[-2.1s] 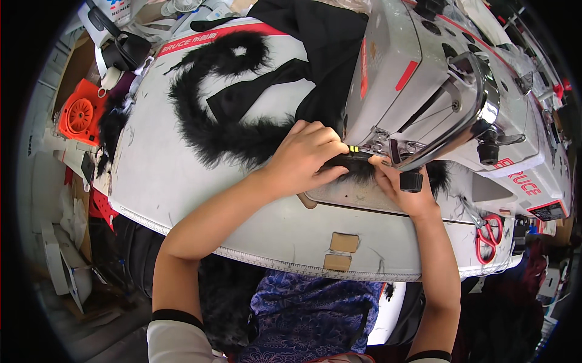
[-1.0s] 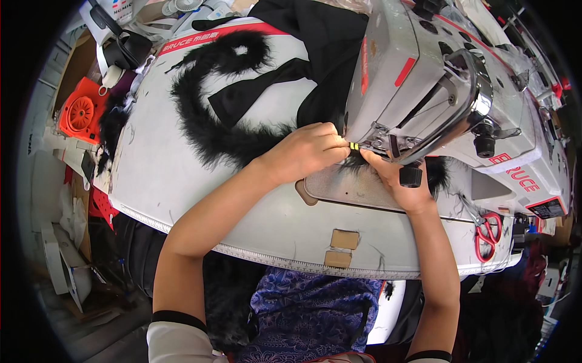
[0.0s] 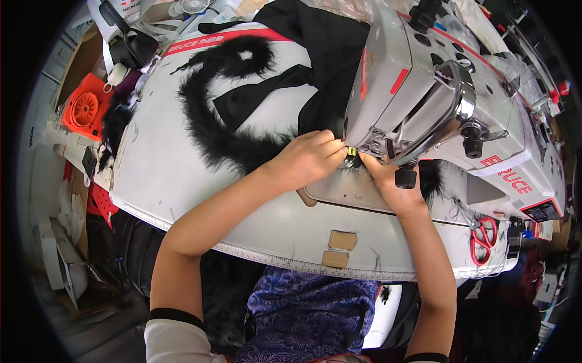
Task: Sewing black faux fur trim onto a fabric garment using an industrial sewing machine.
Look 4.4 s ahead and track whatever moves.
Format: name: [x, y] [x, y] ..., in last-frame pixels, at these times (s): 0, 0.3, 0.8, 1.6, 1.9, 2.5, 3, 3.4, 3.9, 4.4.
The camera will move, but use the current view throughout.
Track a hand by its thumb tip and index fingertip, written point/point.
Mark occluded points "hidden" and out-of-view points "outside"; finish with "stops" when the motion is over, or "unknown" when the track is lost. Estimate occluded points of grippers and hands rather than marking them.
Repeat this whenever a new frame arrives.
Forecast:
black faux fur strip: [206, 130] [205, 130] [206, 126] [209, 124] [208, 125] [215, 122] stops
right hand: [370, 162]/[361, 154] [377, 168]/[371, 160] [376, 169]/[369, 153] [381, 167]/[374, 157] [379, 169]/[376, 158] [380, 175]/[377, 164] [377, 172]/[367, 162] [383, 171]/[375, 161] [382, 169]/[379, 164] [363, 173]/[370, 168]

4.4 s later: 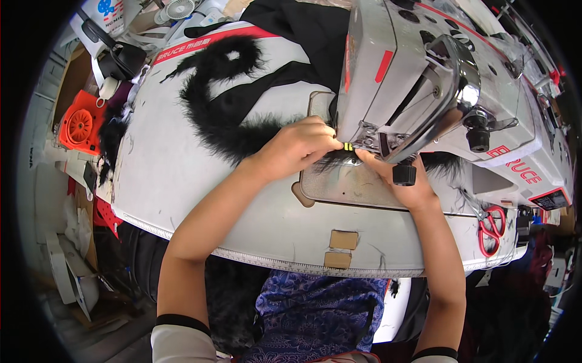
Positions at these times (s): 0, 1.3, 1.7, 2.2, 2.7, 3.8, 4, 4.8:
black faux fur strip: [206, 123] [201, 121] [201, 122] [203, 123] [204, 133] [189, 133] [191, 129] [157, 108]
red-handled scissors: [486, 219] [486, 219] [486, 219] [486, 219] [485, 213] [339, 220] [341, 224] [449, 225]
left hand: [326, 150]/[335, 143] [321, 153]/[335, 150] [317, 168]/[325, 164] [305, 167]/[304, 157] [285, 170]/[291, 162] [292, 175]/[293, 167] [289, 174]/[292, 165] [244, 148]/[254, 123]
right hand: [364, 167]/[371, 161] [369, 163]/[360, 152] [369, 173]/[359, 161] [428, 198]/[426, 187] [488, 229]/[494, 207] [346, 180]/[329, 215] [347, 182]/[330, 217] [438, 244]/[451, 210]

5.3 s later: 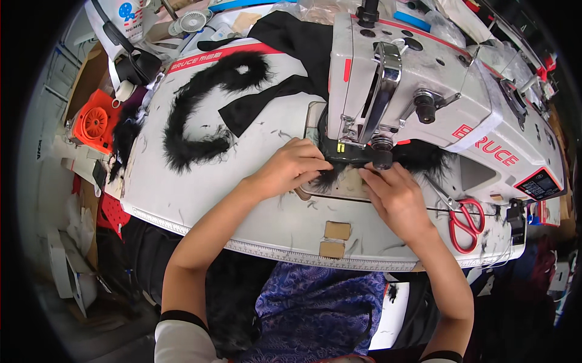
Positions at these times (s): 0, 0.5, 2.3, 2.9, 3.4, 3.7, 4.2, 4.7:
left hand: [312, 176]/[328, 168] [319, 167]/[322, 161] [325, 169]/[332, 139] [325, 164]/[318, 136] [324, 164]/[319, 157] [319, 170]/[327, 161] [319, 169]/[323, 159] [326, 165]/[329, 151]
right hand: [372, 190]/[369, 173] [351, 163]/[349, 158] [344, 163]/[339, 151] [341, 163]/[339, 150] [342, 164]/[340, 152] stops

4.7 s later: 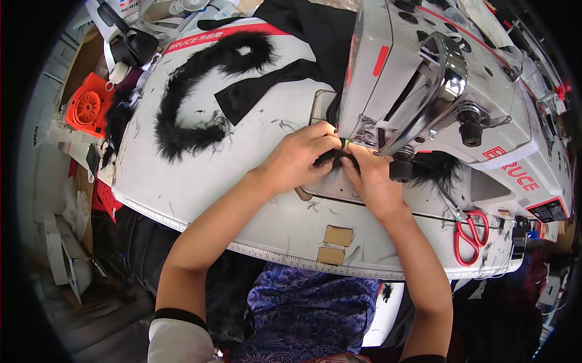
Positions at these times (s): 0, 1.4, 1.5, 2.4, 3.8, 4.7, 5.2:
left hand: [330, 160]/[334, 146] [323, 161]/[326, 148] [322, 158]/[323, 145] [330, 162]/[338, 149] [319, 154]/[316, 150] [320, 157]/[322, 148] [319, 156]/[324, 145]
right hand: [346, 160]/[350, 149] [357, 170]/[349, 158] [357, 169]/[349, 157] [355, 164]/[351, 151] [347, 159]/[347, 149] [347, 168]/[337, 148] [348, 174]/[342, 157]

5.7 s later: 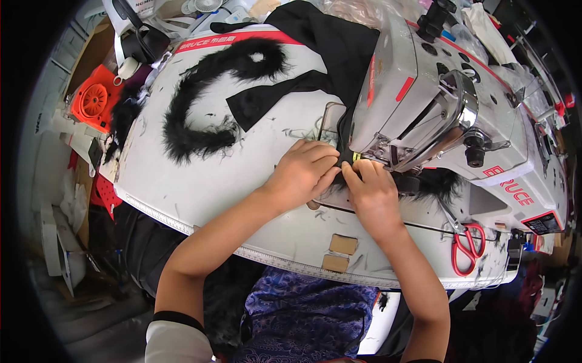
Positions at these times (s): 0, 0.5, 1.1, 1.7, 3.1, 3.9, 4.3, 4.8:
black fabric garment: [346, 56] [347, 58] [346, 59] [327, 55] [345, 58] stops
left hand: [334, 171]/[333, 164] [339, 189]/[347, 176] [346, 189]/[352, 177] [341, 186]/[354, 170] [340, 176]/[346, 159] [349, 175]/[352, 170] [341, 176]/[349, 169] [341, 175]/[348, 168]
right hand: [356, 183]/[348, 167] [360, 192]/[355, 174] [366, 182]/[365, 170] [399, 117]/[383, 108] [370, 184]/[364, 170] [371, 180]/[364, 166] [371, 179]/[364, 163] [370, 175]/[365, 161]

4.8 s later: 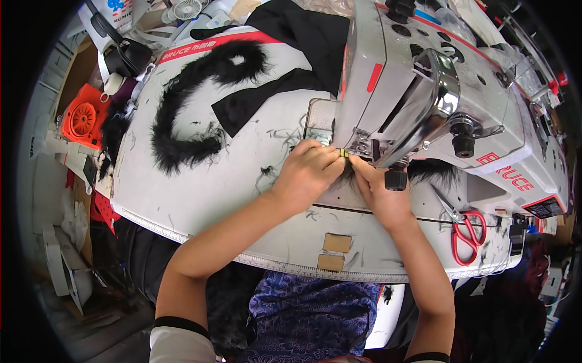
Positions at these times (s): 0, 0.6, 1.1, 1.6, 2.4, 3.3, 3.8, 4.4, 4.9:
black fabric garment: [324, 49] [323, 50] [323, 50] [321, 50] [321, 50] [311, 54] [290, 50] [295, 42] [286, 53]
left hand: [330, 172]/[336, 165] [328, 173]/[333, 163] [325, 179]/[330, 164] [314, 175]/[329, 161] [311, 171]/[328, 160] [238, 46]/[237, 48] [206, 24]/[200, 14] [217, 37]/[229, 21] [294, 122]/[310, 115]
right hand: [360, 169]/[353, 156] [359, 172]/[352, 157] [362, 180]/[353, 168] [353, 182]/[350, 166] [353, 182]/[351, 169] [396, 134]/[405, 112] [388, 126]/[393, 105] [396, 135]/[401, 120] [394, 127]/[398, 116]

